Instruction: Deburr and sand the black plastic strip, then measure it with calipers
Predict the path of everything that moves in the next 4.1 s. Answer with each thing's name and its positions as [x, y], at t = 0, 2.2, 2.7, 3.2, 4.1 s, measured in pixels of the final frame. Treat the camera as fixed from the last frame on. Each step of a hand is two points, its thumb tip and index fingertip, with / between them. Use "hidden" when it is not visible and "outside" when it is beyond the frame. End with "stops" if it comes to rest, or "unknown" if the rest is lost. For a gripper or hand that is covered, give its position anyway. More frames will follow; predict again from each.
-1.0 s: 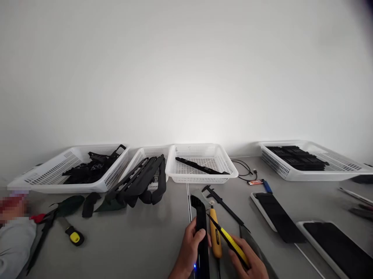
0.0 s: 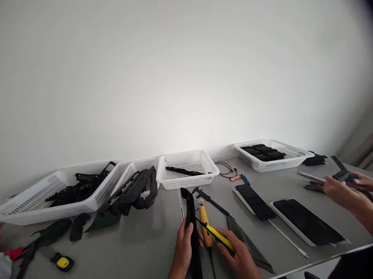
long black plastic strip: [194, 244] [199, 227] [200, 228] [197, 229] [196, 223]
left hand: [194, 219]/[196, 221] [195, 215]/[201, 210] [191, 210]/[204, 213] [194, 209]/[200, 208] [197, 213]/[199, 206]

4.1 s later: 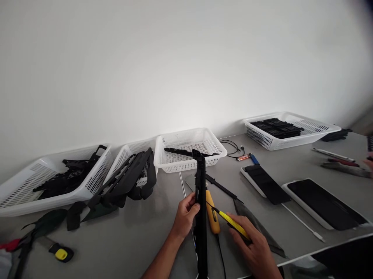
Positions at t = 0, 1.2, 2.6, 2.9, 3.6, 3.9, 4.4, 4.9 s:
long black plastic strip: [201, 213] [196, 211] [203, 195] [203, 195] [199, 192] [200, 192] [197, 192] [196, 187]
yellow and black utility knife: [234, 225] [233, 237] [235, 229] [236, 230] [235, 226] [233, 220] [232, 225] [233, 226]
left hand: [202, 203]/[203, 193] [195, 195]/[194, 187] [205, 206]/[205, 192] [205, 206]/[205, 192] [197, 197]/[202, 192] [201, 199]/[207, 201] [196, 197]/[203, 198] [199, 200]/[203, 195]
right hand: [230, 230]/[224, 218] [232, 239]/[222, 229] [233, 235]/[227, 221] [234, 235]/[227, 222] [233, 233]/[227, 220] [234, 226]/[228, 216] [234, 231]/[227, 222] [233, 228]/[228, 221]

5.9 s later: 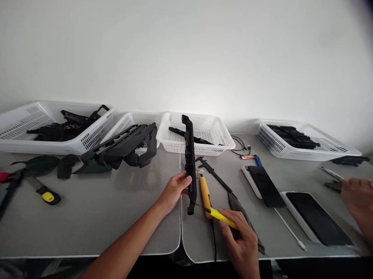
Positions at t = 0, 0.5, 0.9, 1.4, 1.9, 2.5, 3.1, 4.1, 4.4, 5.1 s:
long black plastic strip: [190, 163] [190, 163] [191, 163] [191, 164] [191, 163] [188, 161] [188, 162] [193, 172] [193, 175] [195, 177]
left hand: [194, 177]/[197, 176] [194, 178]/[195, 179] [196, 181]/[196, 181] [197, 181]/[197, 182] [196, 181]/[197, 180] [193, 177]/[194, 178] [194, 179]/[194, 180] [197, 189]/[198, 192] [195, 193]/[202, 188] [199, 198]/[201, 194]

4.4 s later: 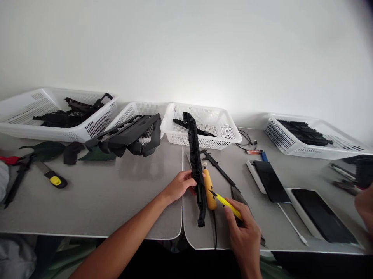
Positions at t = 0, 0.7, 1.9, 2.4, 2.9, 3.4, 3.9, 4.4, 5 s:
long black plastic strip: [196, 166] [198, 168] [200, 172] [201, 174] [202, 174] [202, 176] [199, 179] [196, 185] [189, 187]
yellow and black utility knife: [227, 205] [227, 206] [231, 206] [229, 207] [227, 206] [225, 206] [227, 205] [222, 208] [218, 212]
left hand: [198, 184]/[205, 179] [201, 189]/[204, 185] [200, 191]/[205, 189] [202, 194]/[206, 191] [203, 195]/[208, 191] [204, 195]/[209, 192] [202, 195]/[209, 182] [198, 187]/[205, 180] [194, 167]/[198, 175]
right hand: [226, 208]/[224, 202] [226, 208]/[223, 202] [230, 207]/[227, 202] [227, 208]/[224, 202] [226, 209]/[222, 201] [225, 208]/[221, 201] [225, 206]/[222, 200] [220, 210]/[215, 202] [217, 214]/[212, 205]

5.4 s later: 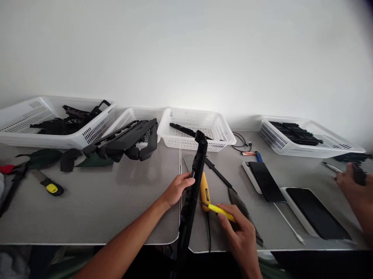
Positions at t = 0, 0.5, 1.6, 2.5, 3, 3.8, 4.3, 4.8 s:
long black plastic strip: [192, 194] [194, 199] [199, 193] [194, 200] [204, 201] [206, 201] [206, 204] [207, 215]
yellow and black utility knife: [220, 212] [226, 209] [219, 211] [216, 211] [220, 211] [219, 209] [220, 210] [221, 224]
left hand: [197, 180]/[200, 183] [200, 183]/[204, 188] [195, 176]/[197, 173] [177, 171]/[183, 170] [185, 237]/[182, 198] [170, 225]/[183, 210] [171, 232]/[184, 210] [194, 202]/[200, 197]
right hand: [219, 213]/[215, 208] [225, 210]/[221, 205] [216, 212]/[215, 202] [209, 211]/[210, 201] [212, 210]/[214, 199] [211, 208]/[211, 197] [212, 210]/[212, 198] [216, 221]/[210, 209]

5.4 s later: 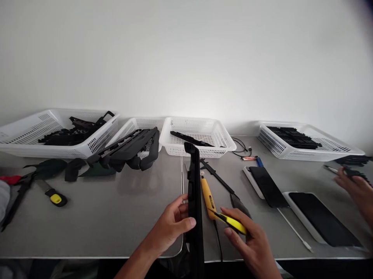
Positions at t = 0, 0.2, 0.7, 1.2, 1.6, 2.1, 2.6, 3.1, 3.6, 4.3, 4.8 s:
long black plastic strip: [195, 213] [187, 185] [182, 177] [179, 186] [180, 186] [184, 187] [189, 188] [183, 186] [179, 193] [182, 199] [183, 199]
yellow and black utility knife: [233, 223] [221, 189] [207, 173] [207, 174] [206, 174] [207, 172] [207, 174] [207, 172] [212, 169] [211, 171] [210, 172]
left hand: [198, 219]/[197, 196] [190, 184]/[191, 173] [183, 168]/[187, 164] [181, 167]/[184, 166] [182, 167]/[185, 166] [184, 167]/[186, 164] [186, 167]/[185, 162] [187, 168]/[185, 166] [188, 169]/[188, 171] [192, 176]/[190, 172] [193, 175]/[191, 172]
right hand: [222, 225]/[219, 211] [215, 191]/[212, 189] [205, 174]/[206, 175] stops

